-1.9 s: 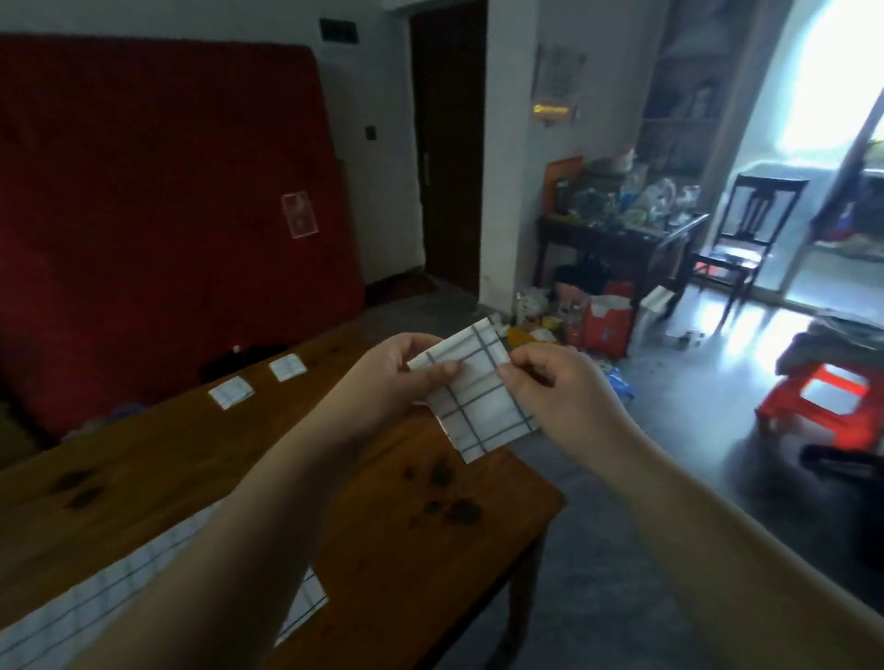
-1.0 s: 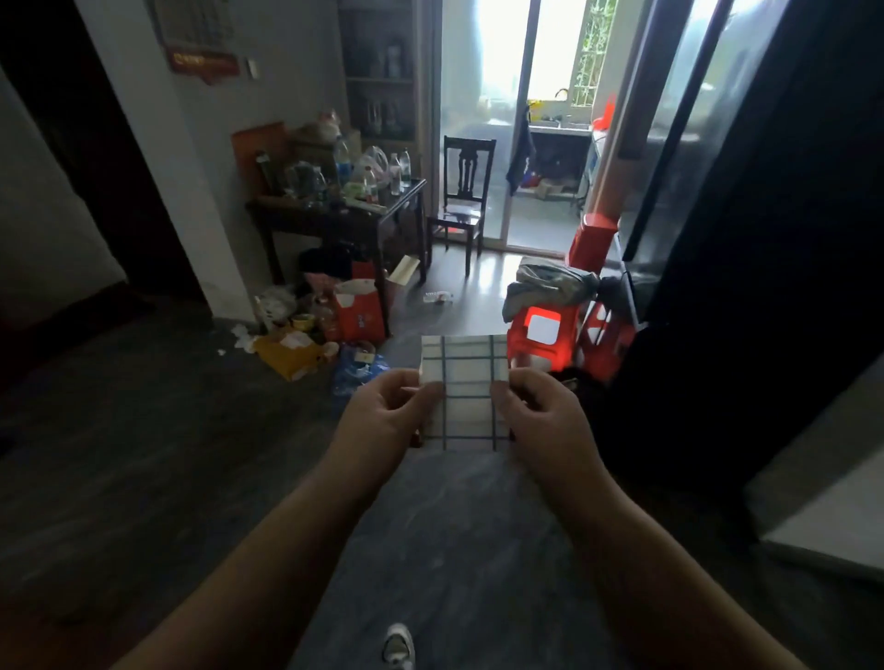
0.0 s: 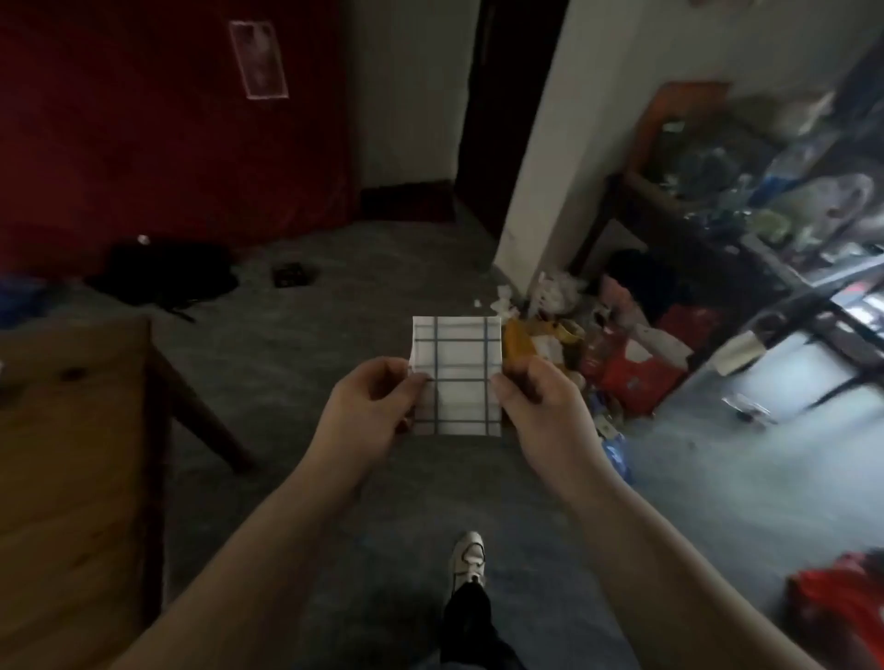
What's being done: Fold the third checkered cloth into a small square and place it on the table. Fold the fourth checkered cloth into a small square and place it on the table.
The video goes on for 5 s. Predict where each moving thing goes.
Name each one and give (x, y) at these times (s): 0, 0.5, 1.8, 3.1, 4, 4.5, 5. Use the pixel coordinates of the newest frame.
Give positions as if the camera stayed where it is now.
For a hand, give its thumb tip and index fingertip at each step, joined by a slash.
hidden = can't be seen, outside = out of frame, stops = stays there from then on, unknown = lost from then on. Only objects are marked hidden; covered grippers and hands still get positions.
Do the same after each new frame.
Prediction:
white checkered cloth: (457, 376) (319, 169) (5, 94) outside outside outside hidden
left hand: (422, 374)/(425, 381) (293, 182)/(297, 185) outside/(6, 121) outside outside outside (68, 183)/(104, 183)
right hand: (490, 377)/(488, 380) (341, 177)/(340, 183) (24, 99)/(27, 99) outside outside outside (20, 193)/(44, 196)

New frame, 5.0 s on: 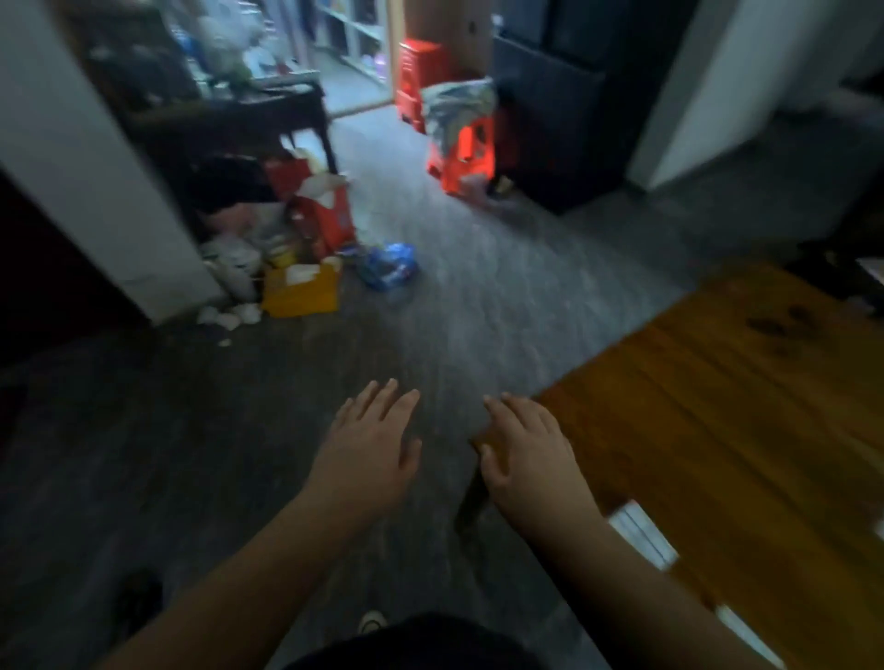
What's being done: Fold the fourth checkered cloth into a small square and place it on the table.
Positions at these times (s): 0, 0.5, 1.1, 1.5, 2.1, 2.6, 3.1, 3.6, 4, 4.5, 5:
left hand: (419, 433)/(412, 381) (275, 305)/(260, 273) (383, 158)/(379, 133) (491, 131)/(497, 116) (624, 93)/(638, 85) (745, 85)/(759, 76) (873, 119)/outside outside outside outside outside
right hand: (479, 441)/(487, 386) (328, 307)/(338, 275) (413, 152)/(422, 151) (510, 139)/(528, 127) (647, 105)/(676, 101) (762, 103)/(791, 99) outside outside outside outside outside

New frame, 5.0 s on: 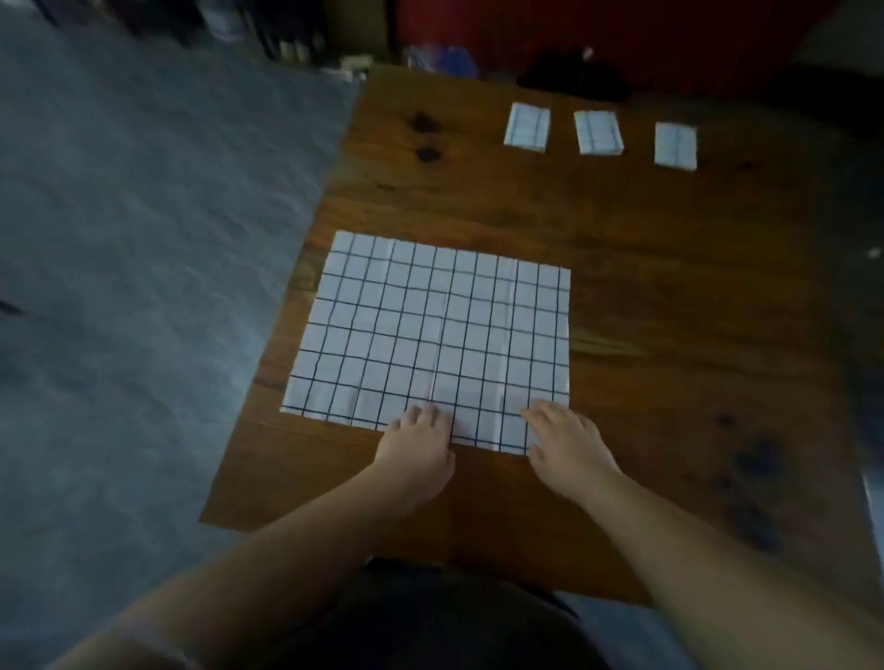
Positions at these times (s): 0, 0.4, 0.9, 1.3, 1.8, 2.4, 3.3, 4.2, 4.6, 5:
white checkered cloth: (435, 338) (531, 346) (564, 395) (574, 397) (580, 462) (579, 461) (604, 454) (590, 428) stops
left hand: (453, 449)/(448, 410) (481, 423)/(492, 394) (481, 435)/(492, 396) (513, 535)/(525, 483) (493, 629)/(508, 565) (478, 603)/(492, 570) (519, 449)/(532, 434) (529, 397)/(529, 356) (488, 474)/(463, 446) (491, 456)/(478, 446)
right hand: (534, 440)/(524, 399) (549, 507)/(551, 457) (511, 534)/(507, 483) (631, 537)/(633, 488) (654, 647)/(651, 587) (681, 626)/(659, 589) (761, 485)/(741, 469) (699, 440)/(710, 414) (705, 536)/(718, 507) (707, 511)/(718, 488)

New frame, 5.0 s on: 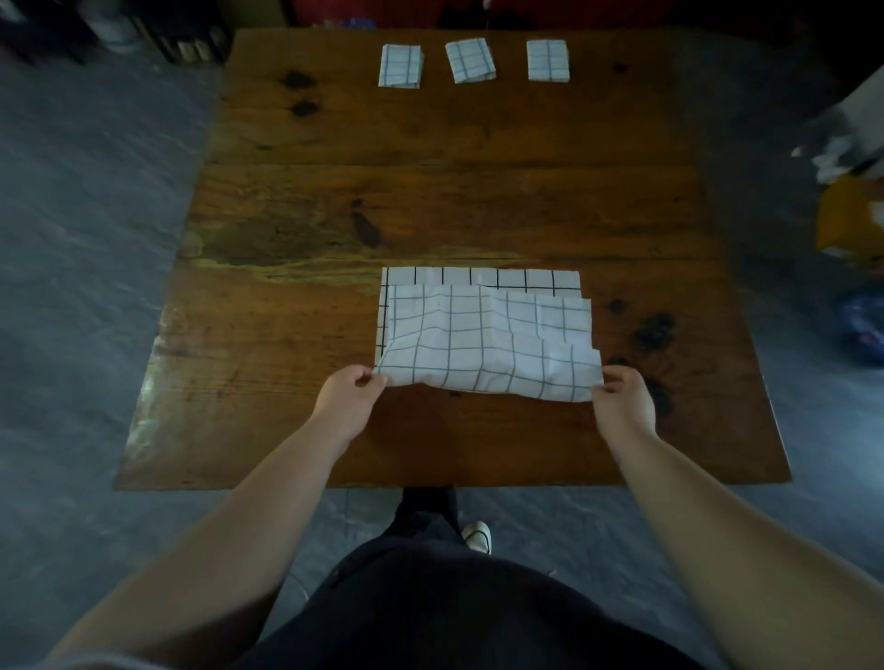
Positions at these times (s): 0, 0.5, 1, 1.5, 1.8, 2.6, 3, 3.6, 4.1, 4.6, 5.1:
white checkered cloth: (486, 333) (475, 338) (470, 332) (468, 328) (469, 329) (468, 328) (469, 328) (468, 326) (467, 324) (467, 332) (498, 381)
left hand: (381, 372)/(374, 369) (380, 377)/(360, 366) (451, 428)/(456, 387) (457, 428)/(462, 377) (438, 426)/(439, 382) (469, 429)/(461, 381) (404, 429)/(391, 384) (441, 396)/(447, 372) (458, 391)/(456, 376) (456, 376)/(456, 368) (475, 330)/(486, 332)
right hand: (598, 387)/(609, 366) (576, 383)/(587, 361) (491, 433)/(483, 396) (473, 425)/(474, 379) (497, 423)/(504, 379) (471, 431)/(471, 386) (535, 422)/(548, 379) (500, 392)/(496, 379) (493, 379)/(489, 384) (484, 388)/(482, 385) (532, 338)/(528, 307)

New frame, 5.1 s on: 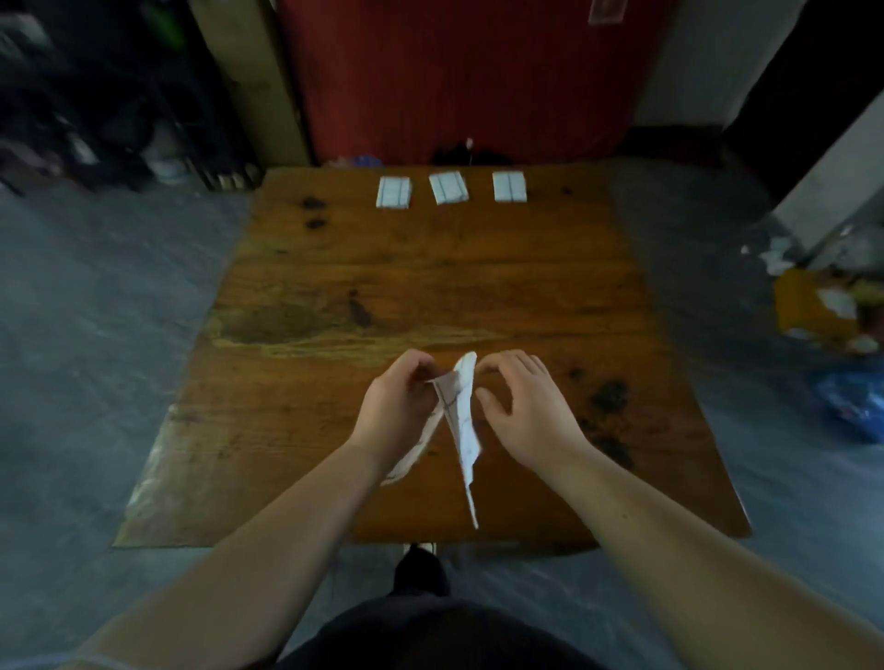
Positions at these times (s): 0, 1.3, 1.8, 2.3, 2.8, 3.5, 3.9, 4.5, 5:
white checkered cloth: (453, 421) (867, 95) (860, 119) (858, 91) outside (777, 23) outside (767, 229) outside
right hand: (479, 386)/(476, 362) outside outside outside unknown

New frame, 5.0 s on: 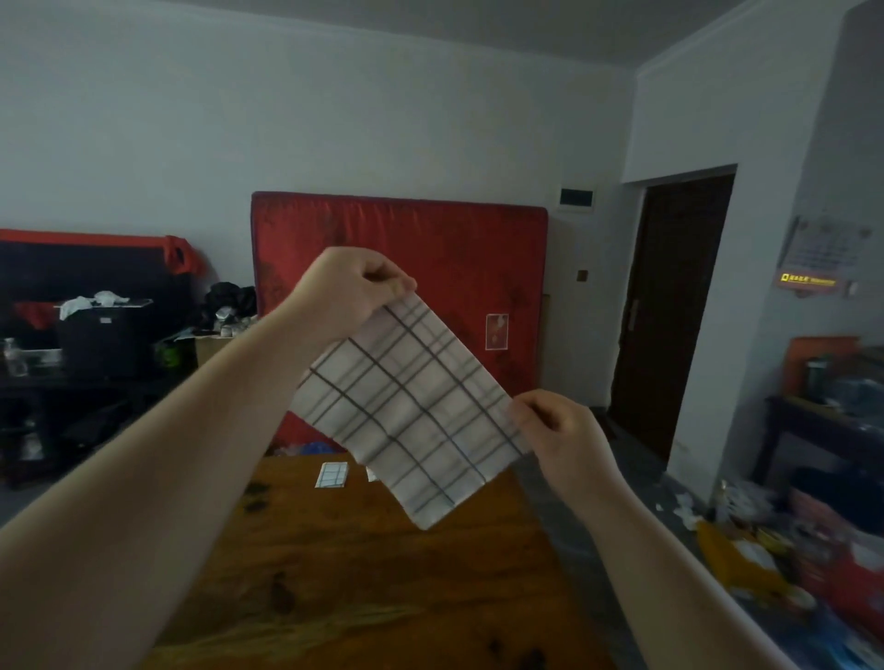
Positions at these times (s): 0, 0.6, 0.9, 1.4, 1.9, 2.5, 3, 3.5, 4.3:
white checkered cloth: (410, 407) (374, 386) (399, 428) (454, 502) (459, 509) (488, 541) (445, 502) (413, 511) (433, 520)
left hand: (414, 283)/(414, 286) (405, 269)/(407, 273) (424, 287)/(427, 290) (464, 338)/(454, 328) (485, 414)/(478, 413) (479, 419)/(491, 396) (448, 423)/(445, 429) (442, 402)/(439, 407) (447, 408)/(447, 390)
right hand: (510, 402)/(496, 409) (512, 385)/(505, 375) (483, 385)/(473, 379) (491, 387)/(482, 388) (492, 404)/(482, 400) (473, 414)/(466, 398) (469, 409)/(461, 391) (444, 424)/(445, 423) (451, 419)/(445, 427)

